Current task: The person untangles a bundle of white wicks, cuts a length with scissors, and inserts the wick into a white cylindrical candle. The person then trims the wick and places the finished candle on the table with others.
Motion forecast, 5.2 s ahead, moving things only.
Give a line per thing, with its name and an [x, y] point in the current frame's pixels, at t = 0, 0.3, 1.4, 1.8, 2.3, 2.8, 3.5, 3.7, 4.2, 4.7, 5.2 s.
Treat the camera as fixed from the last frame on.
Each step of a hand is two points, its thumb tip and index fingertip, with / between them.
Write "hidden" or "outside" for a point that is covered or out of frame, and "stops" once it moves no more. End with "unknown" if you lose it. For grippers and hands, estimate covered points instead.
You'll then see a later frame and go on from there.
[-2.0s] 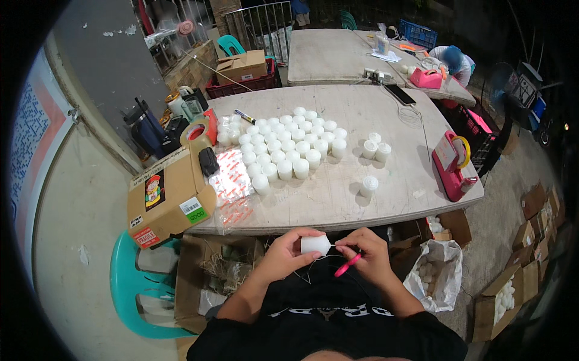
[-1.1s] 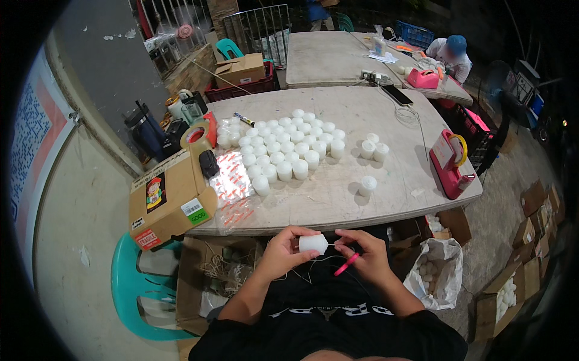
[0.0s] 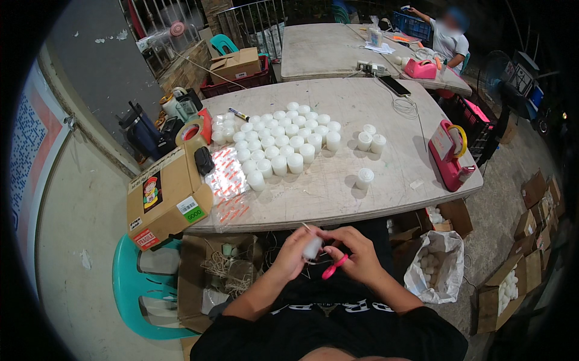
white cylindrical candle: [312, 247] [311, 248] [309, 249] [305, 247] [308, 254] [309, 239] [304, 238] [306, 241] [296, 233] [300, 246] [312, 234]
pink-handled scissors: [336, 265] [336, 270] [335, 263] [341, 262] [336, 268] [341, 254] [340, 258] [341, 257] [338, 261] [319, 266] [356, 247]
white wick string: [307, 227] [310, 230] [323, 246] [327, 242] [326, 245] [329, 233] [331, 232] [328, 235] [321, 229] [331, 230] [340, 231]
left hand: [310, 232]/[317, 235] [322, 256]/[321, 259] [324, 249]/[324, 245] [323, 246]/[323, 244] [323, 245]/[324, 245] [324, 238]/[323, 234] [320, 235]/[320, 233] [322, 238]/[320, 234] [314, 232]/[307, 220] [323, 255]/[293, 204] [314, 234]/[316, 222]
right hand: [327, 251]/[325, 238] [329, 257]/[322, 247] [330, 248]/[331, 240] [330, 248]/[331, 242] [331, 250]/[335, 244] [334, 235]/[335, 230] [332, 235]/[335, 228] [331, 240]/[334, 234] [323, 246]/[331, 229] [310, 250]/[305, 255] [350, 226]/[339, 230]

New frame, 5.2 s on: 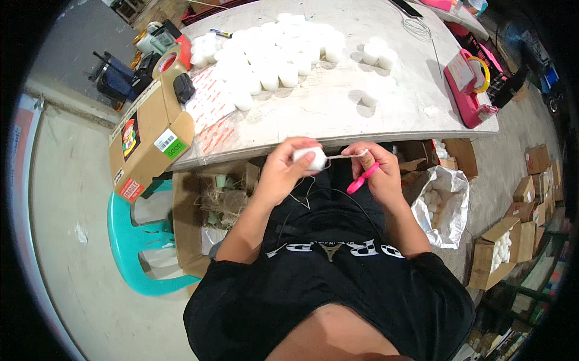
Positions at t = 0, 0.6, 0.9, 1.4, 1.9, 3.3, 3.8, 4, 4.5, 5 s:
white cylindrical candle: [310, 159] [334, 174] [306, 165] [301, 166] [296, 175] [306, 186] [315, 176] [320, 172] [322, 175] [320, 179]
pink-handled scissors: [363, 177] [373, 171] [362, 190] [347, 194] [340, 200] [333, 202] [341, 184] [342, 174] [381, 196] [367, 200]
white wick string: [344, 156] [358, 156] [323, 139] [321, 146] [322, 151] [334, 168] [332, 145] [319, 148] stops
left hand: [313, 158]/[314, 144] [334, 171]/[344, 165] [302, 146]/[310, 145] [294, 142]/[310, 141] [298, 175]/[323, 152] [306, 185]/[336, 167] [297, 155]/[327, 138] [303, 154]/[333, 155] [312, 155]/[327, 165] [309, 156]/[324, 168]
right hand: [356, 150]/[342, 155] [367, 146]/[356, 144] [349, 177]/[364, 142] [356, 205]/[323, 176] [344, 208]/[322, 205] [324, 219]/[319, 209] [320, 192]/[327, 165] [324, 182]/[331, 157] [344, 201]/[351, 169] [338, 205]/[340, 183]

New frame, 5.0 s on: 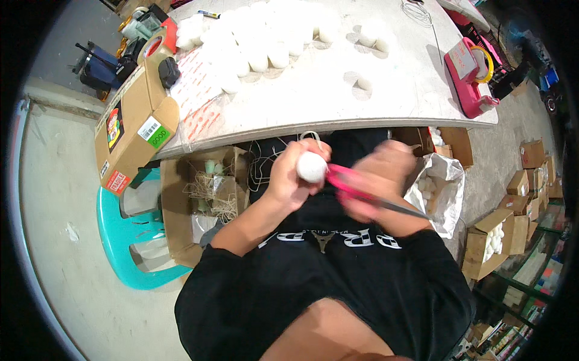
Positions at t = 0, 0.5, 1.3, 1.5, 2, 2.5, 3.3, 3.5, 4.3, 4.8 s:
white cylindrical candle: [311, 167] [309, 164] [304, 164] [304, 164] [345, 158] [350, 88] stops
white cylindrical candle: [279, 56] [279, 56] [279, 56] [279, 56] [279, 56] [287, 81] [304, 138] [311, 148] [308, 151] [306, 153]
pink-handled scissors: [362, 191] [337, 183] [346, 162] [339, 165] [366, 174] [361, 180] [354, 177] [349, 181] [346, 188] [341, 194]
white wick string: [310, 134] [307, 126] [300, 133] [297, 131] [364, 145] [343, 166] [358, 153] [349, 152] [336, 153] [331, 156]
left hand: [300, 142]/[316, 155] [302, 138]/[318, 157] [293, 137]/[309, 152] [299, 146]/[302, 151] [348, 153]/[353, 142] [329, 77]/[320, 38] [289, 137]/[308, 117] [301, 155]/[311, 126] [297, 163]/[305, 127] [307, 173]/[306, 134]
right hand: [331, 196]/[333, 173] [322, 190]/[323, 164] [326, 158]/[328, 144] [341, 162]/[346, 147] [364, 150]/[355, 140] [355, 160]/[352, 156] [345, 152]/[347, 146] [339, 153]/[340, 144] [336, 159]/[340, 148] [335, 163]/[340, 154]

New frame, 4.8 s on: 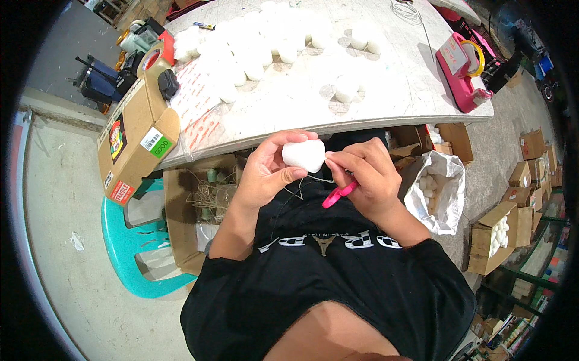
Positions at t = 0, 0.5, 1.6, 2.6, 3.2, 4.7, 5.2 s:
white cylindrical candle: [303, 155] [305, 159] [310, 172] [199, 249] hidden hidden hidden
pink-handled scissors: [339, 193] [340, 194] [339, 198] [212, 232] [221, 201] [235, 187] [237, 193]
white wick string: [327, 157] [328, 161] [341, 167] [196, 231] hidden hidden hidden
tangled bundle of wicks: [209, 196] [209, 196] [209, 196] [209, 196] [210, 205] [204, 207] [209, 203]
left hand: [305, 175]/[303, 138] [309, 177]/[311, 145] [317, 186]/[318, 146] [192, 238]/[191, 231] [235, 202]/[230, 201] [241, 203]/[231, 194] [255, 221]/[252, 218]
right hand: [332, 164]/[336, 155] [334, 168]/[338, 158] [332, 170]/[333, 162] [199, 227]/[198, 223] [204, 199]/[210, 196] [218, 183]/[225, 183] [222, 188]/[226, 187]

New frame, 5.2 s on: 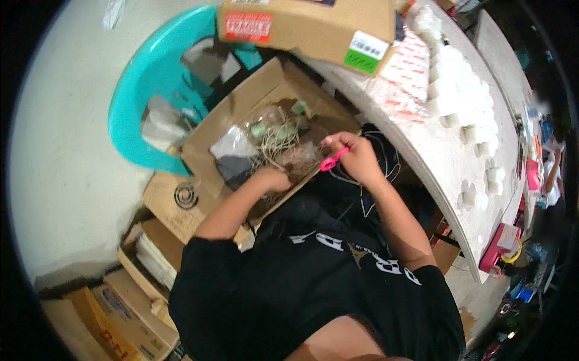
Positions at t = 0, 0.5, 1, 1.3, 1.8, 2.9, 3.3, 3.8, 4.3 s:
white cylindrical candle: hidden hidden [409, 163] [448, 209] [465, 223] [455, 226] [454, 219] [438, 216] [438, 221]
pink-handled scissors: [334, 159] [364, 160] [436, 194] [460, 233] [480, 222] [451, 259] [442, 256] [447, 256] [440, 238]
thin metal rod: [511, 213] [511, 213] [511, 213] [511, 213] [508, 211] [489, 270] [484, 276] [483, 253] [459, 225]
left hand: [294, 182]/[288, 174] [346, 151]/[341, 137] [422, 170]/[424, 165] [457, 211]/[458, 207] [478, 219]/[475, 220] [475, 207]/[464, 219] [468, 202]/[462, 208] [456, 204]/[448, 208] [462, 216]/[456, 206]
right hand: [328, 141]/[326, 142] [364, 135]/[357, 136] [449, 175]/[443, 170] [478, 218]/[473, 213] [491, 218]/[491, 216] [465, 239]/[468, 236] [452, 236]/[455, 231] [464, 236]/[461, 222] [463, 220]/[453, 215]

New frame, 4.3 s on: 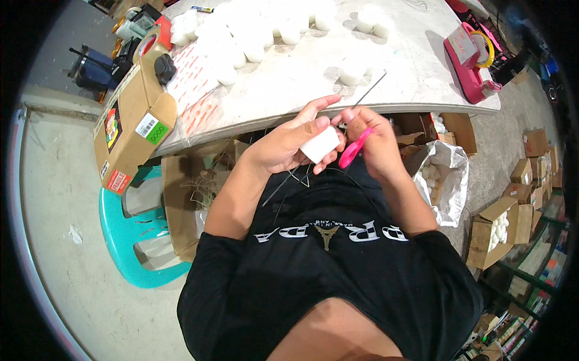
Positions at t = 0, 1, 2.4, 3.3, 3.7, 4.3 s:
white cylindrical candle: [319, 144] [316, 139] [306, 148] [302, 153] [293, 151] [289, 150]
pink-handled scissors: [355, 148] [392, 142] [350, 188] [348, 188] [347, 182] [356, 155]
thin metal rod: [333, 126] [400, 43] stops
white wick string: hidden hidden [332, 153] [327, 156] [322, 150] [293, 119]
left hand: [323, 118]/[339, 103] [323, 151]/[321, 116] [307, 171]/[303, 132] [305, 176]/[304, 146] [299, 170]/[303, 138] [293, 124]/[296, 129]
right hand: [357, 106]/[343, 114] [390, 97]/[378, 90] [340, 157]/[342, 148] [335, 162]/[339, 152] [331, 162]/[334, 150] [354, 117]/[342, 126]

